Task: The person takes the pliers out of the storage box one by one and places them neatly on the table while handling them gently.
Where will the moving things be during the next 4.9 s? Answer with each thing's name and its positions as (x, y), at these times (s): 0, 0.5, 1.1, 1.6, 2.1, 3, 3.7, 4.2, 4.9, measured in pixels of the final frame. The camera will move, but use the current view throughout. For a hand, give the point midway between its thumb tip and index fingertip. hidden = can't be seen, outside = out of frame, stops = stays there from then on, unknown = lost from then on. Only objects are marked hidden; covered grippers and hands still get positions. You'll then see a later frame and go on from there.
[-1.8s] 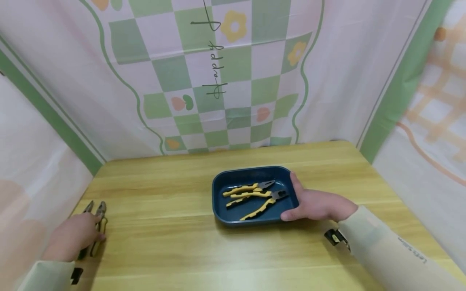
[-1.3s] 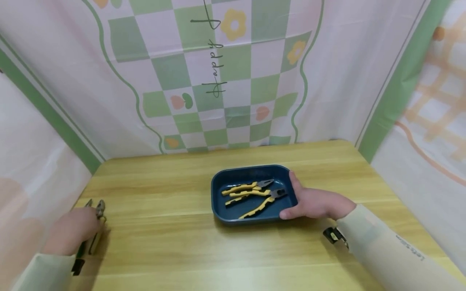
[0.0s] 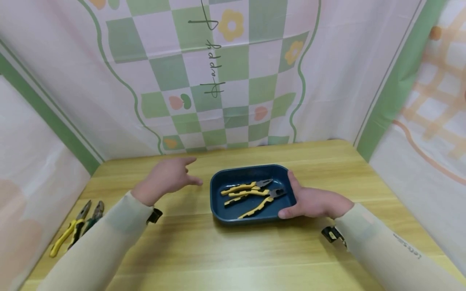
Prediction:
large yellow and black pliers: (264, 196) (264, 196) (264, 196) (264, 196) (263, 197) (255, 193) (250, 174) (234, 154) (201, 153)
left hand: (210, 170) (240, 174) (258, 184) (260, 190) (254, 193) (246, 188) (245, 174) (231, 163) (202, 165)

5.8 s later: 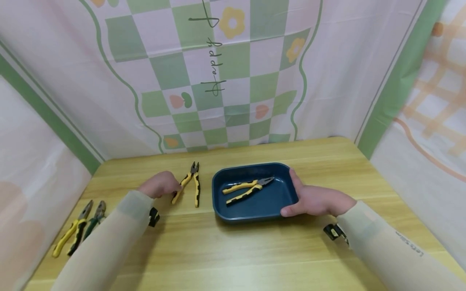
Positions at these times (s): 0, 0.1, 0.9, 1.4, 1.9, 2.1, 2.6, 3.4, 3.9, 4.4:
large yellow and black pliers: (192, 179) (192, 180) (190, 187) (178, 198) (151, 212) (142, 215) (129, 220) (123, 220) stops
left hand: (188, 190) (193, 189) (200, 197) (188, 207) (162, 221) (153, 226) (139, 227) (133, 225) (133, 224) unknown

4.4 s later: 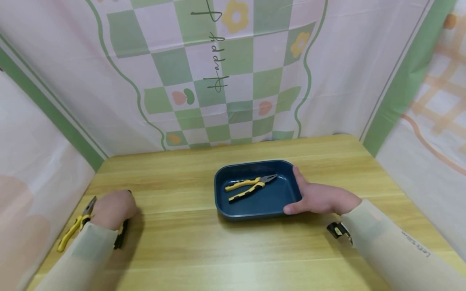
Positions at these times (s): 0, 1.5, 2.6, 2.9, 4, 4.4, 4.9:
small yellow and black pliers: (253, 184) (253, 184) (255, 185) (255, 186) (259, 185) (260, 180) (252, 166)

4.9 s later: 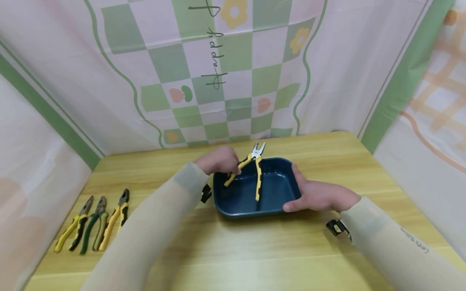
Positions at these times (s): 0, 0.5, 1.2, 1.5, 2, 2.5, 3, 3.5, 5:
small yellow and black pliers: (251, 164) (236, 146) (205, 146) (195, 157) (190, 187) (191, 191) (186, 198) (157, 208) (140, 213)
left hand: (246, 173) (236, 160) (208, 157) (199, 169) (191, 196) (202, 193) (198, 205) (171, 216) (151, 219)

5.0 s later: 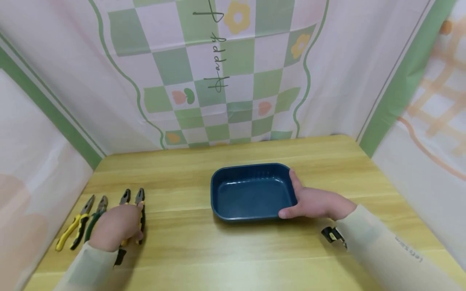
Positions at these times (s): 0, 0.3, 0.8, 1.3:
dark blue storage box: (253, 192) (249, 198) (244, 206) (242, 209)
right hand: (296, 190) (292, 196) (288, 203) (286, 207)

